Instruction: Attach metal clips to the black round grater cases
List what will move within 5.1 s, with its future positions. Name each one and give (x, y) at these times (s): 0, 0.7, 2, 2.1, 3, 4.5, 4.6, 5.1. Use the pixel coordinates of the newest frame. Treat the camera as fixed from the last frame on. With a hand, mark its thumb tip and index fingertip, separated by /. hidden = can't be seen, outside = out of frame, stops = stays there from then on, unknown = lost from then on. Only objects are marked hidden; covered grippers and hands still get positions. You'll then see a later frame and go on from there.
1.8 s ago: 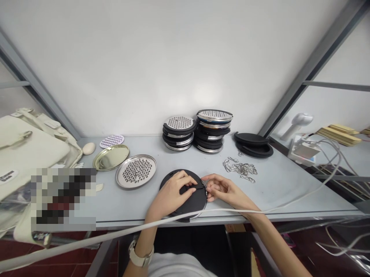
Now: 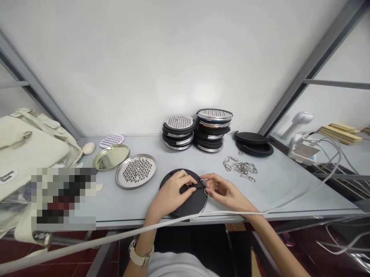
small metal clip: (205, 186) (204, 183) (206, 186) (206, 186) (210, 178) (211, 182) stops
right hand: (206, 189)/(200, 179) (206, 188)/(201, 180) (208, 182)/(207, 185) (209, 181)/(208, 185) (213, 178)/(212, 181) (212, 179)/(211, 179) stops

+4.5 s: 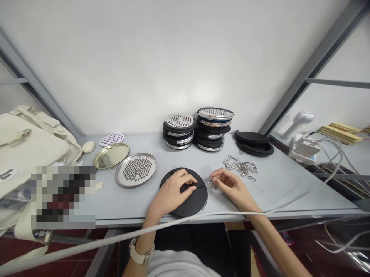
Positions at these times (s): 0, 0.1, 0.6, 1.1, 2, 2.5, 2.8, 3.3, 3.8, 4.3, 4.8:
right hand: (213, 178)/(211, 178) (213, 178)/(211, 178) (211, 179)/(210, 180) (215, 176)/(214, 181) (204, 179)/(204, 179) (204, 181)/(202, 176) (206, 186)/(201, 178) (206, 186)/(199, 179) (206, 189)/(200, 178) stops

